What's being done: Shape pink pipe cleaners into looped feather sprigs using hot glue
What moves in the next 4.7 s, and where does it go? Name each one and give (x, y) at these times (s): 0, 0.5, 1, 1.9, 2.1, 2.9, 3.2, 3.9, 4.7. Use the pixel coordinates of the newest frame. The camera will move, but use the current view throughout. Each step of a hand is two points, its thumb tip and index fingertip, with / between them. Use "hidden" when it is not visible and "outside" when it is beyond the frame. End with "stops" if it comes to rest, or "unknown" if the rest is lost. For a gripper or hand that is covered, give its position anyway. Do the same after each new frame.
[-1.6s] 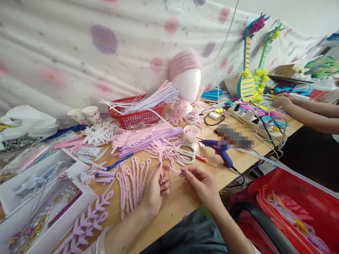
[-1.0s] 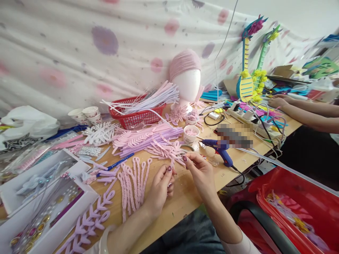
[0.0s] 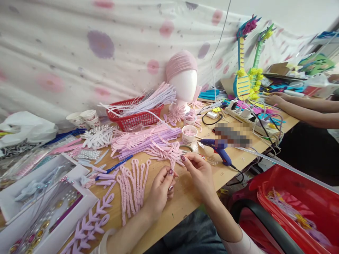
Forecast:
pink looped pipe cleaner sprig: (173, 157) (173, 156) (174, 156) (175, 155) (173, 154) (170, 153) (168, 152) (170, 153) (171, 153)
blue hot glue gun: (218, 147) (218, 147) (218, 147) (218, 147) (218, 147) (217, 146) (239, 157) (199, 171) (200, 173)
right hand: (182, 157)/(181, 159) (183, 159)/(181, 157) (182, 158)/(181, 158) (184, 158)/(181, 159) (189, 158)/(187, 160) (213, 150)/(212, 149) (225, 157)/(223, 159) (190, 173)/(197, 181) (191, 176)/(200, 184)

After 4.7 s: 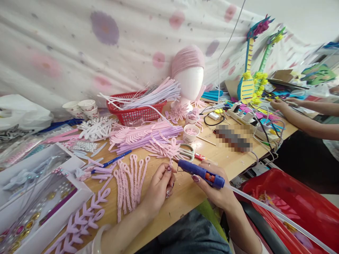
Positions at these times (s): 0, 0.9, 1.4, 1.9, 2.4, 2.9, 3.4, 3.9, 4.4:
pink looped pipe cleaner sprig: (172, 151) (170, 151) (165, 151) (164, 150) (157, 150) (156, 151) (162, 151) (159, 151) (155, 151)
blue hot glue gun: (202, 174) (220, 146) stops
short pink pipe cleaner piece: hidden hidden hidden hidden (183, 147) (178, 166) (176, 172) (176, 172) (176, 169)
left hand: (172, 165)/(174, 174) (173, 165)/(172, 175) (169, 164)/(166, 170) (170, 164)/(166, 167) (168, 162)/(161, 173) (170, 165)/(165, 170) (174, 166)/(170, 169) (173, 166)/(168, 173) (171, 165)/(165, 172)
right hand: (191, 176)/(200, 184) (213, 140)/(214, 151) (207, 150)/(206, 154) (194, 131)/(191, 136) (185, 148)/(183, 150) (181, 163)/(178, 166) (180, 169)/(178, 170) (181, 165)/(182, 171) (184, 167)/(184, 171)

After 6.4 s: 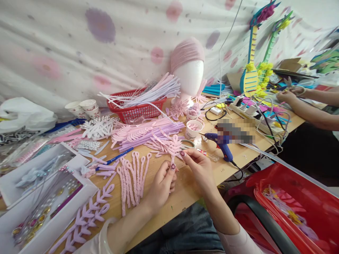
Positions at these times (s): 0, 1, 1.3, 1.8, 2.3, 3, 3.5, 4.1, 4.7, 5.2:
pink looped pipe cleaner sprig: (174, 148) (175, 149) (175, 149) (175, 149) (176, 149) (174, 149) (172, 147) (167, 144) (174, 146) (174, 146)
blue hot glue gun: (220, 142) (220, 142) (220, 142) (220, 142) (220, 142) (220, 142) (220, 142) (244, 152) (208, 169) (209, 169)
left hand: (177, 163)/(175, 173) (177, 163)/(175, 174) (177, 164)/(175, 173) (177, 164)/(176, 175) (177, 164)/(175, 174) (175, 164)/(173, 173) (174, 162)/(174, 172) (175, 161)/(176, 162) (180, 164)/(184, 169) (181, 165)/(184, 170)
right hand: (181, 153)/(181, 154) (181, 156)/(179, 154) (181, 156)/(179, 157) (181, 156)/(180, 157) (181, 157)/(179, 157) (183, 155)/(180, 156) (222, 151)/(235, 157) (228, 152)/(225, 152) (197, 171)/(202, 179) (196, 171)/(205, 181)

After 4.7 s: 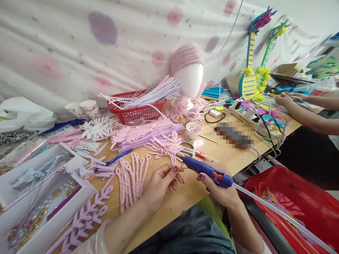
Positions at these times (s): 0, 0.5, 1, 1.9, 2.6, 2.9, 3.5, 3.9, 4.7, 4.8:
pink looped pipe cleaner sprig: (174, 147) (174, 148) (174, 148) (157, 142) (139, 141) (147, 142) (165, 143) (175, 147) (173, 147) (171, 145)
blue hot glue gun: (208, 171) (208, 171) (208, 172) (225, 147) (219, 147) stops
short pink pipe cleaner piece: hidden hidden hidden hidden hidden (158, 156) (170, 165) (176, 170) (183, 199) (183, 199)
left hand: (179, 166)/(183, 171) (180, 167)/(184, 172) (179, 167)/(183, 173) (163, 160)/(165, 166) (150, 159)/(150, 164) unknown
right hand: (197, 173)/(201, 181) (195, 173)/(204, 183) (196, 173)/(195, 177) (216, 144)/(219, 154) (195, 170)/(195, 175) (161, 158)/(162, 161) (177, 166)/(171, 169) (184, 169)/(178, 169) (187, 173)/(185, 175) (187, 177)/(186, 177)

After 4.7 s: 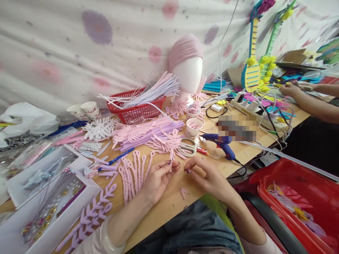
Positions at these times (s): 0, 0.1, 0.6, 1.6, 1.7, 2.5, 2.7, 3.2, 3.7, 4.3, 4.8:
pink looped pipe cleaner sprig: (173, 144) (171, 142) (173, 144) (177, 145) (178, 146) (182, 148) (180, 146) (181, 146) (183, 147) (170, 142) (158, 141)
short pink pipe cleaner piece: (184, 193) (184, 193) (186, 190) (179, 166) (180, 168) (184, 167) (184, 167) (186, 166) (188, 170) hidden hidden
left hand: (173, 163)/(175, 163) (173, 162)/(174, 163) (173, 163)/(176, 164) (179, 166)/(181, 169) (179, 167)/(182, 169) (179, 170)/(179, 171) (179, 167)/(180, 172) (180, 168)/(183, 172) (181, 171)/(182, 174) (173, 162)/(174, 161) (167, 158)/(167, 159)
right hand: (189, 170)/(186, 171) (188, 174)/(187, 173) (186, 190)/(189, 190) (186, 165)/(181, 163) (186, 165)/(182, 165) (193, 164)/(188, 165) (194, 165)/(189, 166) (195, 165)/(191, 165) (196, 165)/(192, 168) (196, 161)/(195, 165) (179, 151)/(176, 152)

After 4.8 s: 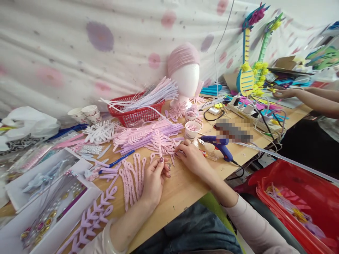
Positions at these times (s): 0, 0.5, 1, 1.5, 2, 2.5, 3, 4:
pink looped pipe cleaner sprig: (158, 143) (168, 143) (165, 144) (170, 145) (177, 147) (179, 148) stops
short pink pipe cleaner piece: hidden (177, 163) (178, 164) (187, 158) (181, 158) (182, 159) (183, 159) hidden
left hand: (167, 160)/(167, 161) (171, 164)/(174, 164) (171, 163)/(173, 163) (174, 164)/(177, 165) (177, 167)/(181, 169) (177, 167)/(182, 170) (178, 168)/(182, 171) (180, 170)/(182, 174)
right hand: (178, 153)/(176, 154) (183, 161)/(181, 164) (182, 166)/(181, 166) (191, 159)/(192, 160) (185, 155)/(185, 158) (185, 155)/(186, 158) (187, 155)/(187, 158) (189, 159)/(185, 149)

